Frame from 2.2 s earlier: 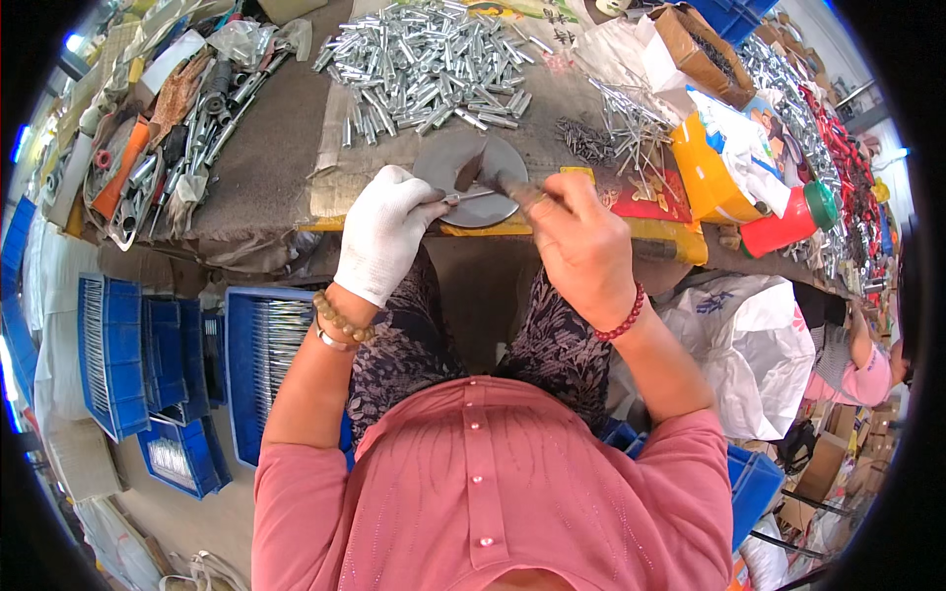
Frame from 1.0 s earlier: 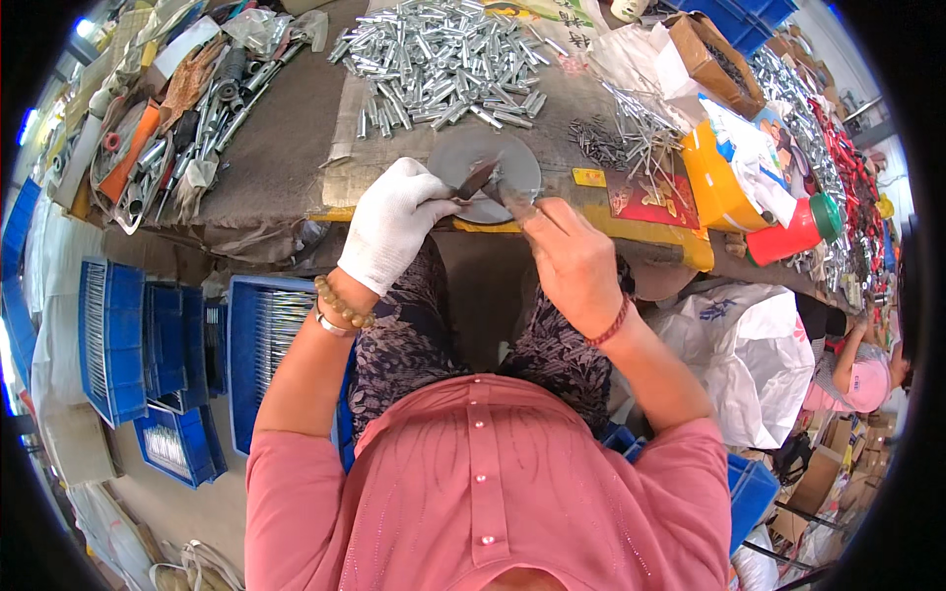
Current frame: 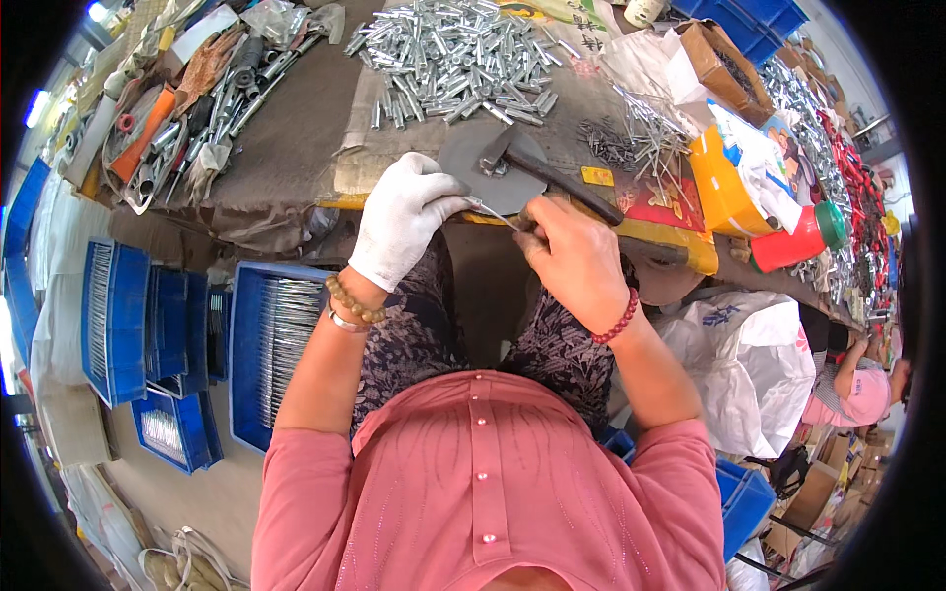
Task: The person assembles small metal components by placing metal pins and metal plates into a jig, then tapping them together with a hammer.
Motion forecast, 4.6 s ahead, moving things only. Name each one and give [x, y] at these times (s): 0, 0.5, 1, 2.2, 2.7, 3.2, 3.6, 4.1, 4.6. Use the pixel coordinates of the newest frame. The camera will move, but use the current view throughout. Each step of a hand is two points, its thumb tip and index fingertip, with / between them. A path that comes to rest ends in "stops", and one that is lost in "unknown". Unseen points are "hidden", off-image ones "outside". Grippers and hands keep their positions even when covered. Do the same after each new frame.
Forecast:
silver socket with hinged rod attached: [488, 210] [444, 228] [271, 361] hidden hidden hidden hidden hidden hidden
short silver metal socket: hidden hidden hidden hidden hidden [362, 127] [392, 137] [419, 127] [474, 191]
thin silver metal rod: hidden hidden hidden hidden hidden hidden hidden [556, 171] [499, 194]
left hand: [456, 205]/[458, 193] [441, 231]/[421, 196] [278, 363]/[263, 354] [233, 365]/[226, 373] [377, 141]/[358, 107] [374, 143]/[359, 117] [392, 149]/[376, 128] [422, 144]/[414, 126] [460, 196]/[458, 185]
right hand: [525, 236]/[534, 220] [455, 289]/[464, 280] [487, 291]/[478, 270] [496, 296]/[485, 284] [494, 306]/[479, 292] [559, 278]/[555, 263] [644, 175]/[641, 170] [580, 192]/[575, 182] [527, 202]/[531, 200]

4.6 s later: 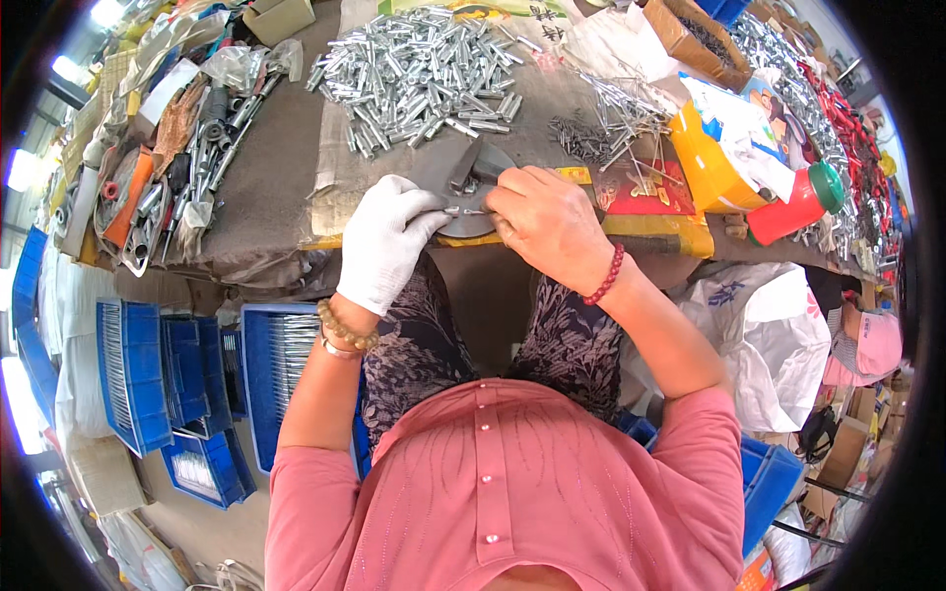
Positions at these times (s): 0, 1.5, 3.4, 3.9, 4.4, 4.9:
dark-handled hammer: [489, 173] [489, 173] [505, 172] [510, 183] stops
short silver metal socket: [449, 211] [453, 217] [455, 214] [456, 211] [448, 226] [417, 234]
thin silver metal rod: [473, 213] [492, 214] [495, 213] [492, 211] [476, 242] [442, 275]
left hand: [437, 219]/[433, 208] [439, 224]/[436, 217] [445, 222]/[439, 216] [440, 222]/[437, 217] [437, 226]/[433, 210] [422, 256]/[397, 221]
right hand: [503, 215]/[506, 214] [540, 169]/[546, 155] [530, 192]/[518, 163] [529, 215]/[512, 190] [508, 255]/[513, 243] [450, 307]/[455, 299]

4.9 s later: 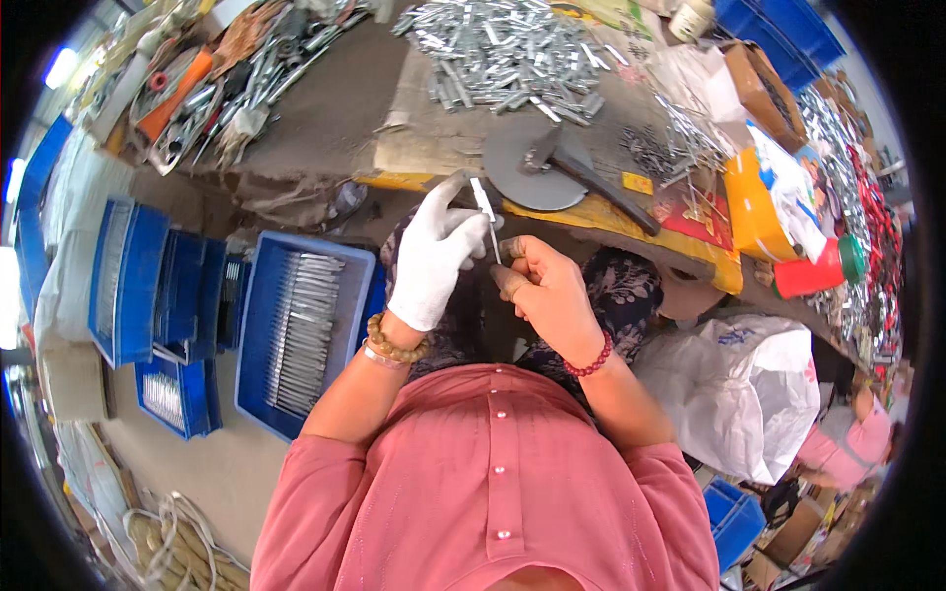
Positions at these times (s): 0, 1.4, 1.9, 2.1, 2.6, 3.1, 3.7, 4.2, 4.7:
short silver metal socket: hidden hidden hidden hidden [427, 99] [433, 111] [516, 189] stops
left hand: [483, 218]/[461, 180] [263, 364]/[259, 368] [307, 194]/[302, 175] [411, 107]/[409, 82] [428, 83]/[414, 77] [440, 120]/[436, 102] [497, 193]/[494, 182] [497, 194]/[498, 185] unknown
right hand: [494, 277]/[499, 271] [518, 288]/[510, 274] [488, 300]/[486, 309] [496, 304]/[496, 310] [678, 200]/[677, 187] [663, 200]/[665, 191] [571, 207]/[570, 207] [567, 207]/[562, 206] [635, 173]/[638, 168]

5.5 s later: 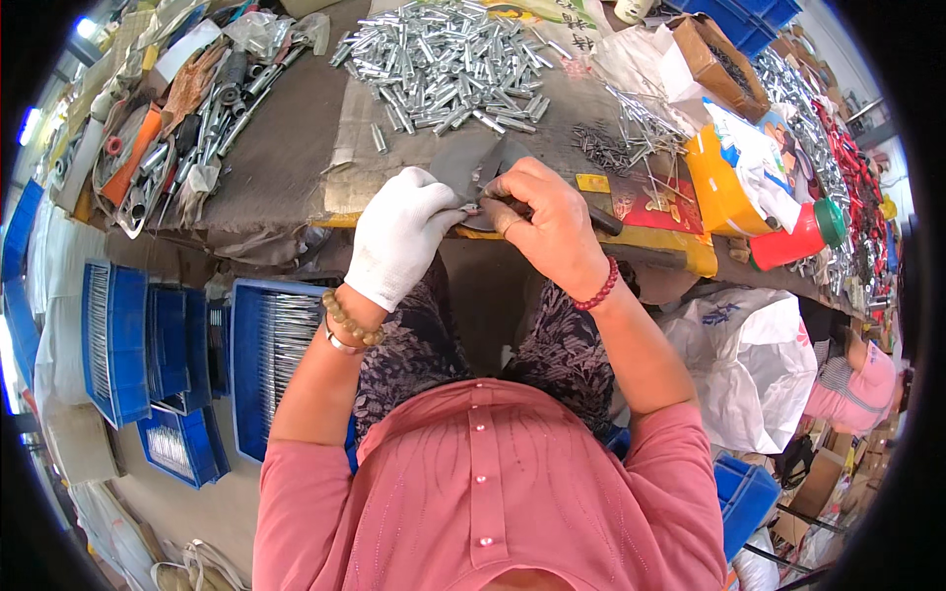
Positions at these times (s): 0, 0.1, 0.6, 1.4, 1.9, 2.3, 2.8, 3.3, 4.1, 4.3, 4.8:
thin silver metal rod: [482, 211] hidden hidden hidden hidden hidden hidden [504, 209] [487, 213] [490, 213] [497, 212]
left hand: [453, 215]/[449, 207] [454, 215]/[450, 207] [459, 212]/[456, 204] [479, 203]/[470, 195] [450, 214]/[442, 209] [459, 214]/[454, 207] stops
right hand: [492, 209]/[498, 198] [490, 210]/[496, 199] [491, 207]/[497, 195] [511, 191]/[512, 178] [480, 204]/[475, 190] [490, 205]/[493, 198] [495, 212]/[492, 204] [530, 192]/[524, 170] [492, 192]/[489, 183] [482, 191]/[479, 180] [510, 194]/[511, 179]

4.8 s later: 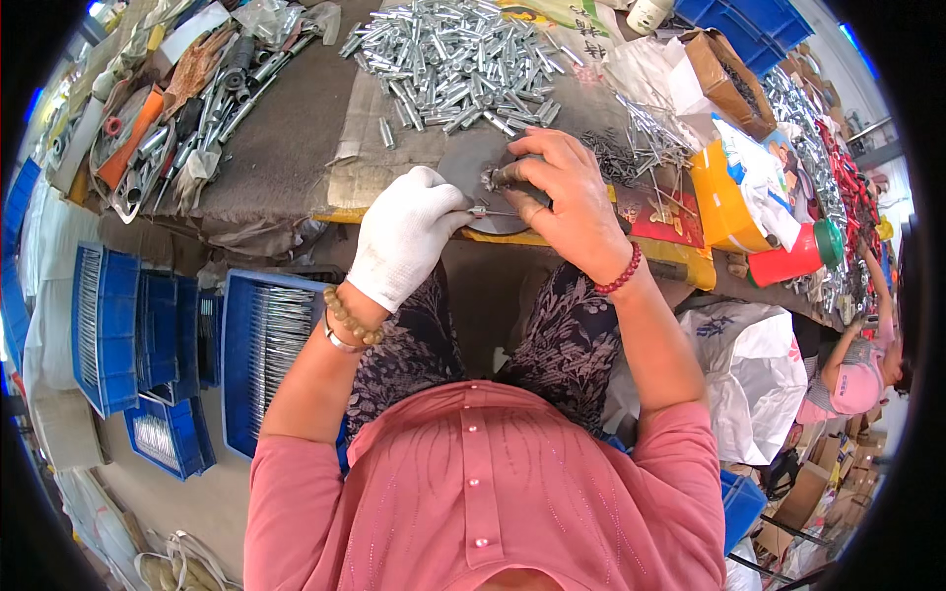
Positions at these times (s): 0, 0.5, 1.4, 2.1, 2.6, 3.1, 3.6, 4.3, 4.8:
thin silver metal rod: [503, 214] [498, 213] [489, 214] [492, 216] hidden hidden hidden hidden [483, 211]
right hand: [517, 197]/[519, 182] [520, 218]/[525, 209] [509, 206]/[502, 198] [507, 202]/[501, 189] [500, 205]/[498, 193] [490, 210]/[490, 198] [490, 211]/[493, 199] stops

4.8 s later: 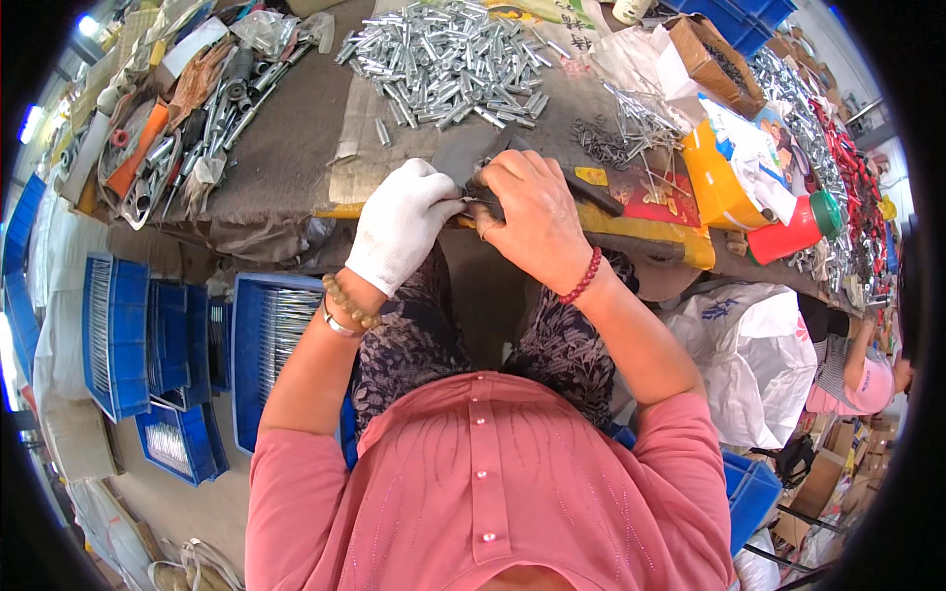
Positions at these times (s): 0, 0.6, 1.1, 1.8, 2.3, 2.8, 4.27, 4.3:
thin silver metal rod: [479, 201] [501, 203] hidden hidden hidden hidden hidden hidden
right hand: [482, 206]/[487, 188] [516, 187]/[516, 171] [495, 189]/[502, 178] [489, 192]/[497, 182] [486, 191]/[496, 182] [488, 192]/[484, 188] [493, 209]/[481, 185] [493, 209]/[481, 184]

